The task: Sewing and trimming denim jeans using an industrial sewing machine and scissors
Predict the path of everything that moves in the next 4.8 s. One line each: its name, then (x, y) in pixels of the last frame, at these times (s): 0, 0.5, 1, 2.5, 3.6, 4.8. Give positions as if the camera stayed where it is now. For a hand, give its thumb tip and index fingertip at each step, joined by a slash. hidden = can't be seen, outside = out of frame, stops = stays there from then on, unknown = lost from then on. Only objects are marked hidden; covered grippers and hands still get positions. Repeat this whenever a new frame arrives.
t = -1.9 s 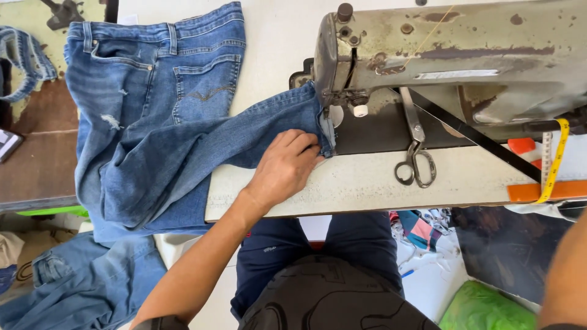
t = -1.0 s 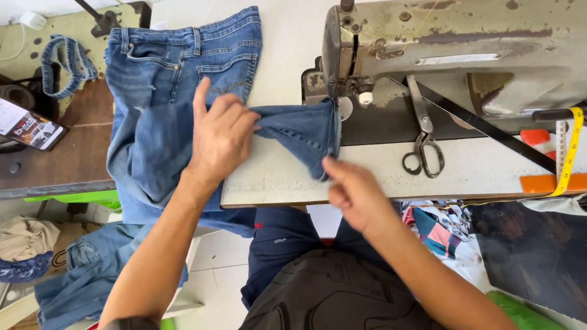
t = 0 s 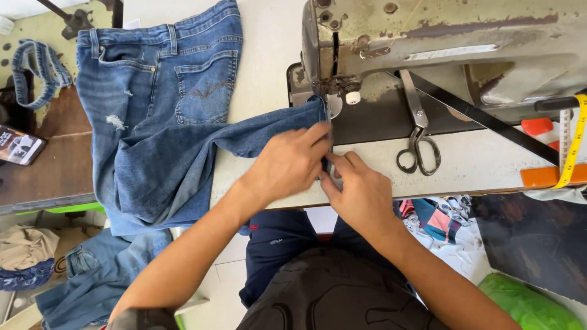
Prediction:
blue jeans with ripped patch: (174, 133) (180, 130) (176, 127) (173, 129) (172, 120) (169, 118)
left hand: (317, 155)/(325, 148) (321, 132)/(319, 130) (320, 138)/(324, 138) (324, 156)/(321, 138) (321, 131)/(319, 115) (315, 124)/(317, 102)
right hand: (319, 173)/(328, 158) (331, 172)/(328, 153) (332, 170)/(330, 154) (330, 168)/(329, 145) (325, 152)/(328, 122) unknown

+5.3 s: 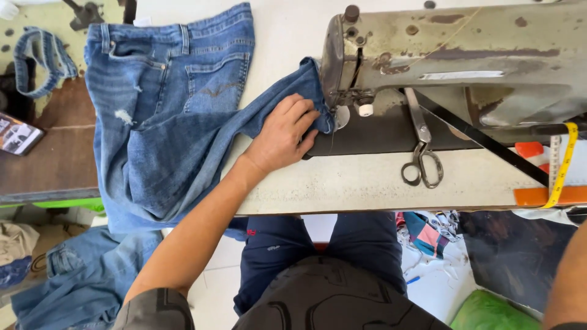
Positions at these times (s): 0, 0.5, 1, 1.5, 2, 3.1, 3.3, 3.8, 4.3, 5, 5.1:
blue jeans with ripped patch: (183, 124) (184, 125) (173, 131) (197, 132) (188, 129) (193, 119) (190, 120) (185, 122) (190, 116) stops
left hand: (318, 129)/(318, 114) (309, 112)/(316, 116) (255, 146)/(273, 114) (198, 80)/(195, 68) (328, 138)/(335, 136) (325, 171)/(323, 168) (331, 171)/(330, 167) (320, 162)/(329, 159) (327, 151)/(328, 149) (328, 149)/(330, 144) (328, 149)/(331, 138)

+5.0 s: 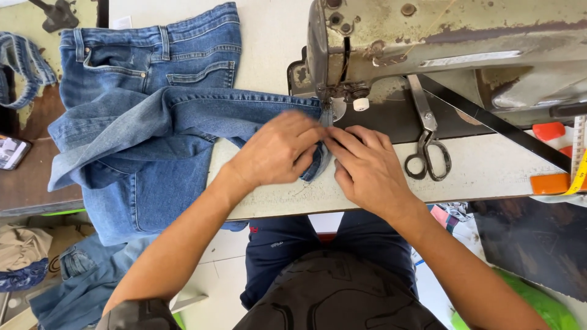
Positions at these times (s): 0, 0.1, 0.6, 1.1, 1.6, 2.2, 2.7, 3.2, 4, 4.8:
blue jeans with ripped patch: (163, 121) (161, 121) (160, 120) (158, 118) (155, 122) (155, 140) (141, 138) (170, 138) (166, 140) (166, 145)
left hand: (318, 147)/(321, 141) (319, 147)/(321, 134) (317, 140)/(320, 127) (314, 126)/(317, 116) (314, 116)/(318, 106) (275, 141)/(269, 110) (213, 121)/(215, 94) (320, 176)/(314, 168) (322, 165)/(317, 160) (339, 182)/(320, 167)
right hand: (337, 160)/(325, 142) (337, 159)/(325, 143) (339, 149)/(328, 136) (338, 138)/(325, 123) (328, 152)/(330, 136) (314, 147)/(320, 144) (319, 174)/(330, 150) (324, 179)/(329, 151) (342, 152)/(333, 137) (336, 149)/(329, 146)

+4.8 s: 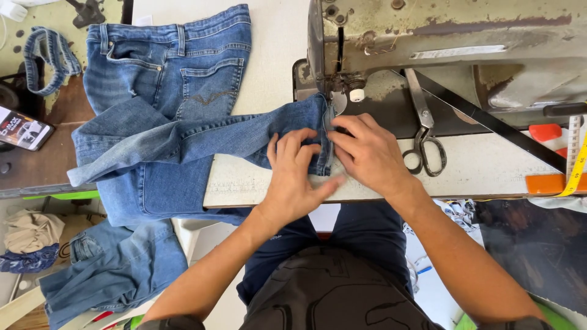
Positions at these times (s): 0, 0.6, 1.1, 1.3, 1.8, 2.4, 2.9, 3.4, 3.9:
blue jeans with ripped patch: (179, 126) (177, 121) (176, 119) (177, 116) (176, 113) (175, 111) (170, 117) (165, 126) (167, 127)
left hand: (337, 170)/(320, 156) (320, 141)/(320, 126) (315, 149)/(328, 126) (325, 140)/(324, 127) (322, 137)/(322, 127) (323, 124)/(322, 111) (305, 142)/(303, 119) (266, 134)/(270, 116) (254, 126)/(265, 113)
right hand: (337, 139)/(330, 136) (335, 135)/(333, 136) (337, 145)/(333, 147) (341, 150)/(334, 146) (346, 143)/(328, 134) (346, 127)/(330, 118) (330, 147)/(330, 133) (321, 128)/(323, 132) (315, 153)/(324, 140)

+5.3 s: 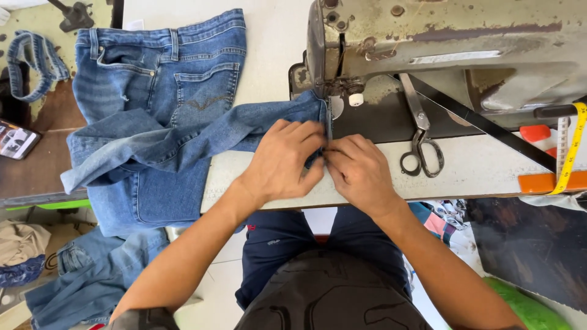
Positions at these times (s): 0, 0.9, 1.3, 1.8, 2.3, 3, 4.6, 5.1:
blue jeans with ripped patch: (171, 128) (173, 126) (173, 122) (172, 124) (172, 122) (171, 123) (171, 117) (169, 117)
left hand: (318, 160)/(319, 152) (312, 144)/(313, 133) (308, 140)/(307, 126) (318, 140)/(322, 118) (314, 140)/(321, 132) (312, 129)/(318, 121) (308, 107)/(314, 106) (311, 107)/(314, 104)
right hand: (329, 155)/(328, 158) (330, 157)/(325, 155) (328, 152)/(328, 154) (329, 156)/(328, 156) (328, 157)/(329, 157) (329, 146)/(327, 145) (407, 120)/(405, 103) unknown

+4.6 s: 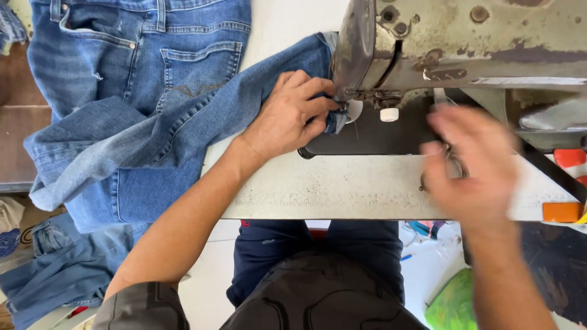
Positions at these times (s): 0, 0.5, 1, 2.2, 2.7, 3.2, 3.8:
blue jeans with ripped patch: (158, 115) (155, 113) (149, 126) (125, 167) (130, 185) (146, 173) (147, 183)
large metal scissors: (448, 147) (448, 147) (448, 147) (312, 212) (366, 225) (393, 222) (442, 171)
left hand: (327, 110)/(334, 109) (329, 109)/(333, 106) (304, 126)/(311, 122) (267, 173)/(274, 163) (290, 205)/(289, 196) (288, 159)/(290, 166) (295, 183)/(287, 180)

